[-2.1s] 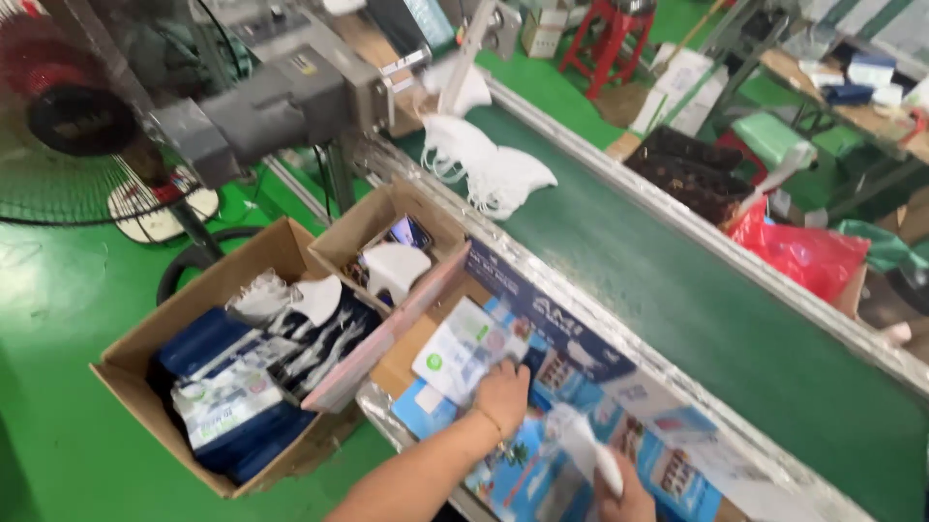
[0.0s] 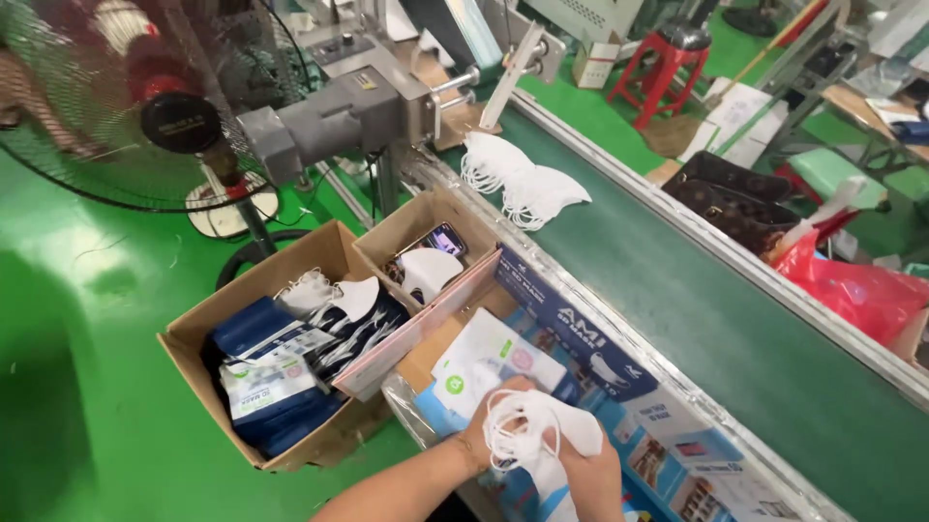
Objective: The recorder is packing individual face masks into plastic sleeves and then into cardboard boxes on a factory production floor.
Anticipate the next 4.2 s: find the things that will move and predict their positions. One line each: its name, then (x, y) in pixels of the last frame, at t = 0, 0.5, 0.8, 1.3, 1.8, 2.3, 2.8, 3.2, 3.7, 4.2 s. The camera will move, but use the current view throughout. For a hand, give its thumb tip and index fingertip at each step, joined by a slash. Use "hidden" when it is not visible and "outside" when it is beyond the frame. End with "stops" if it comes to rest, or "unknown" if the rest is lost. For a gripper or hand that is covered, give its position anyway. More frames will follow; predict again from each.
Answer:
stack of white face masks: (543, 196) (543, 196) (543, 196) (543, 196) (543, 196) (543, 196) (631, 236) (731, 444) (664, 480) (647, 487)
white and navy mask pouch: (505, 380) (514, 396) (523, 418) (556, 487) (609, 508) (642, 488) outside stops
left hand: (546, 443)/(537, 432) (564, 439)/(561, 436) (581, 448)/(594, 426) (594, 490)/(597, 488) outside/(604, 507) (606, 461)/(611, 441) (620, 264)/(633, 244) (650, 437)/(671, 406) (607, 499)/(651, 451) (591, 512)/(639, 472)

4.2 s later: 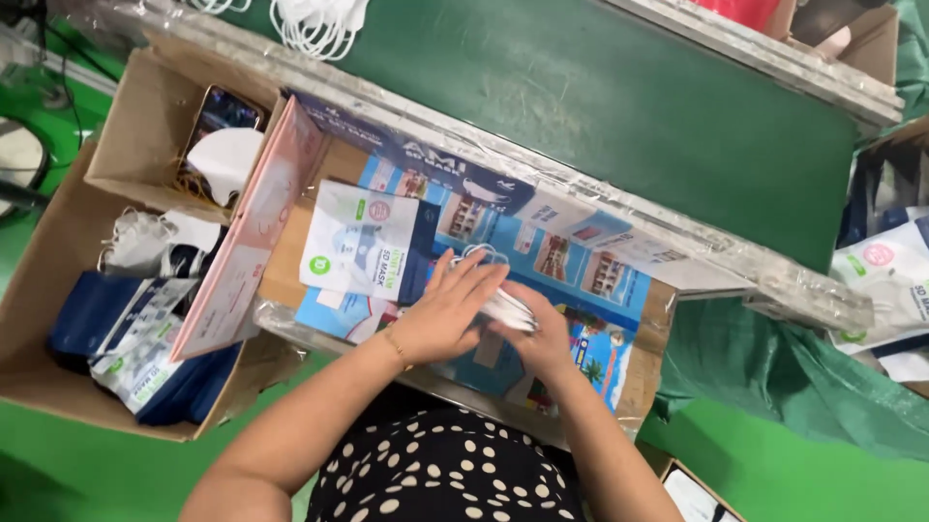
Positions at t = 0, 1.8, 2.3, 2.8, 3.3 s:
stack of white face masks: (496, 299) hidden (487, 324) hidden hidden
white and navy mask pouch: (367, 242) hidden (431, 371) (446, 355) (449, 373)

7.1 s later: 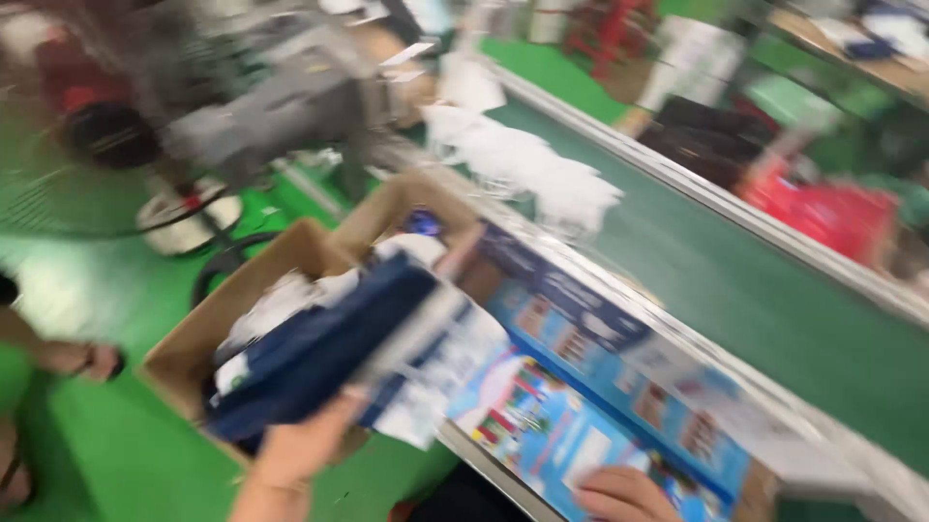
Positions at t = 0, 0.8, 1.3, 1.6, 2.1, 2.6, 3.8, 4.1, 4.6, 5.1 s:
stack of white face masks: (576, 199) (576, 199) (576, 199) (576, 199) (576, 199) (576, 199) (690, 451) (671, 468) (672, 477) (744, 482)
bundle of white and navy pouches: (363, 355) (635, 469) (546, 352) (548, 349) (535, 335) stops
left hand: (369, 385)/(351, 332) (612, 455)/(621, 455) (522, 371)/(556, 347) (525, 374)/(565, 337) (576, 479)/(577, 479) (431, 229)/(432, 205) (650, 455)/(681, 380) (617, 474)/(680, 424) (621, 460)/(655, 438) (558, 355)/(557, 336)

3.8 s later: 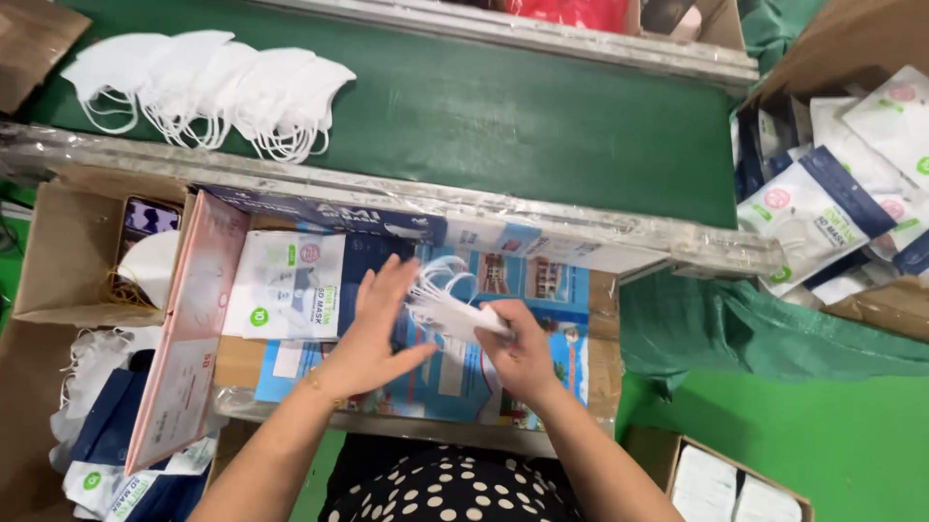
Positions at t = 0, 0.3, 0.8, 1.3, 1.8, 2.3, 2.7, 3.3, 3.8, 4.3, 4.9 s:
stack of white face masks: (457, 309) (459, 328) (468, 335) (510, 303) (461, 350) (448, 308) hidden hidden hidden hidden hidden
stack of white face masks: (287, 97) (287, 97) (287, 97) (287, 97) (287, 97) (287, 97) (287, 97) (287, 97) (287, 97) (356, 93) (472, 343)
white and navy mask pouch: (309, 286) (309, 286) (309, 286) (302, 298) (302, 336) (344, 326) (387, 364) (401, 389) (592, 212) (714, 222) (912, 238)
left hand: (430, 337)/(411, 258) (440, 357)/(454, 283) (434, 345)/(445, 308) (345, 290)/(334, 274) (361, 324)/(353, 325) (398, 338)/(387, 339) (405, 334)/(400, 322) (419, 357)/(413, 347) (350, 235)/(320, 190) (341, 137)/(338, 116) (457, 371)/(467, 297)
right hand: (475, 326)/(486, 291) (457, 353)/(468, 301) (460, 352)/(467, 329) (503, 330)/(500, 306) (427, 352)/(425, 331) (424, 315)/(429, 299) (441, 372)/(425, 363) (433, 370)/(431, 330) (593, 278)/(583, 272) (551, 292)/(555, 265) (469, 368)/(486, 311)

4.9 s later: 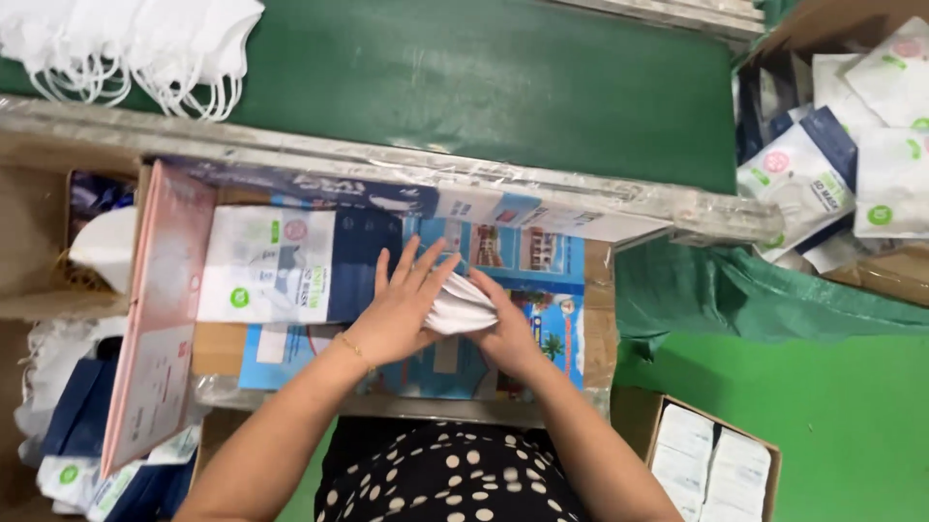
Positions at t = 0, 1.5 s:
stack of white face masks: (460, 304) (442, 260)
white and navy mask pouch: (296, 265) (291, 242)
left hand: (446, 332)/(455, 257) (333, 240)/(336, 231)
right hand: (458, 329)/(473, 271) (481, 284)/(462, 258)

